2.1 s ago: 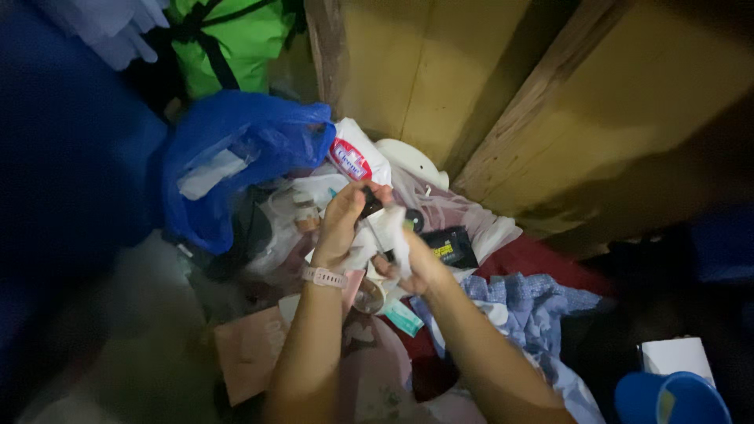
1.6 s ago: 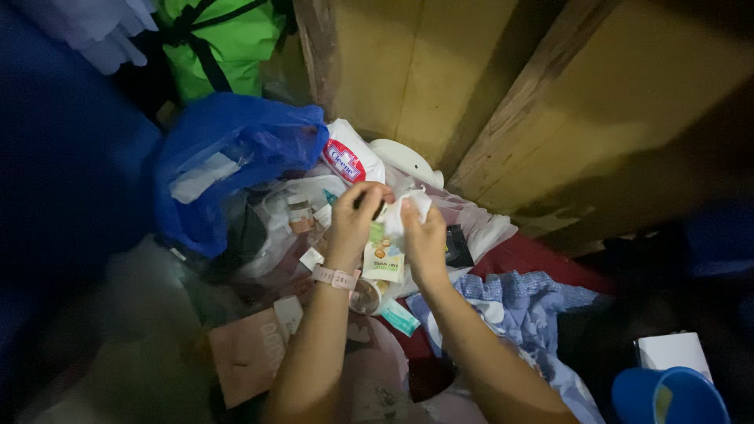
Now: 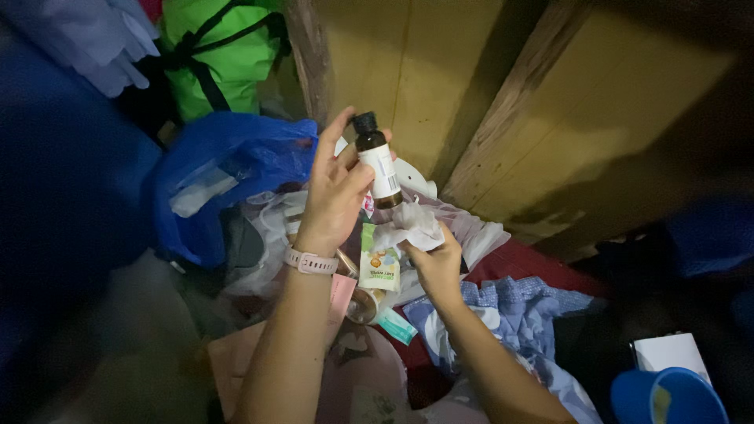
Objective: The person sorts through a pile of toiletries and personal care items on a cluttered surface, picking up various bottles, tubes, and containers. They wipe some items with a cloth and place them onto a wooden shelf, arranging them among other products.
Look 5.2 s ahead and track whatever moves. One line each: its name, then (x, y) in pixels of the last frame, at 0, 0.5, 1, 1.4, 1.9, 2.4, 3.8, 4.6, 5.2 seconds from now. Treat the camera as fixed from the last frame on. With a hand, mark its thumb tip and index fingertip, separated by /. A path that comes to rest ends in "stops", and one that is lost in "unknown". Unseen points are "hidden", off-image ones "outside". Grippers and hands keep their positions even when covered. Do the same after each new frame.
small brown bottle with black cap and white label: (377, 164) (358, 181) (389, 187) (388, 198) (399, 210) (400, 208) (391, 176) (353, 62) outside
white wipe cloth: (413, 226) (414, 226) (412, 208) (410, 225) (409, 211) (409, 215) (418, 223) hidden hidden
left hand: (372, 165)/(349, 109) (344, 180)/(334, 159) (393, 194)/(379, 156) (378, 163)/(385, 157) (403, 180)/(405, 168) (396, 180)/(396, 173) (372, 170)/(379, 147) (336, 40)/(334, 14) outside
right hand: (402, 243)/(411, 222) (407, 235)/(413, 221) (402, 227)/(397, 211) (400, 235)/(392, 212) (416, 194)/(396, 196) (417, 201)/(396, 203) (422, 208)/(418, 202) (366, 132)/(368, 73) outside

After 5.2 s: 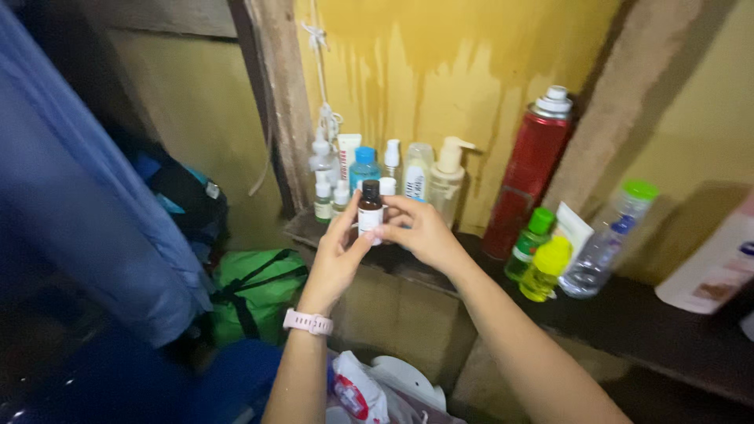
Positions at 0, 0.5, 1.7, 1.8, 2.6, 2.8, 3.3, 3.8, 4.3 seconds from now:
small brown bottle with black cap and white label: (370, 212) (376, 194) (372, 180) (367, 181) (346, 177) (345, 182) (346, 191) (346, 191) hidden
small yellowish dropper bottle with white cap: (341, 200) (341, 200) (341, 200) (344, 205) (344, 213) (344, 213) (342, 216) (345, 212) hidden
left hand: (373, 234)/(357, 192) (379, 224)/(367, 193) (357, 216)/(342, 204) (349, 215)/(333, 197) (356, 217)/(335, 201) (355, 218)/(336, 203) (355, 220)/(333, 210) (343, 225)/(329, 209) (353, 310)/(349, 296)
right hand: (380, 233)/(375, 207) (379, 177)/(377, 164) (368, 172)/(371, 156) (364, 173)/(368, 156) (346, 177)/(341, 164) (350, 186)/(345, 176) (366, 197)/(365, 185) (372, 200)/(362, 180) (418, 259)/(408, 250)

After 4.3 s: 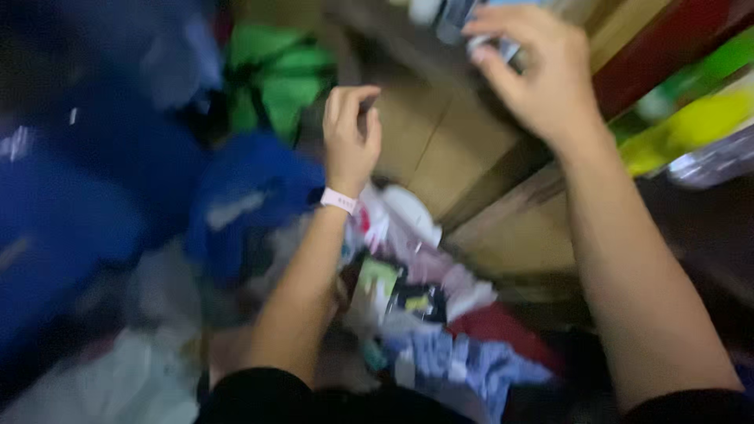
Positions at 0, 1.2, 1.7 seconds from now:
left hand: (370, 114)/(371, 95) (315, 345)/(312, 335) (308, 363)/(289, 351)
right hand: (485, 59)/(478, 37) (364, 345)/(361, 322) (348, 331)/(356, 324)

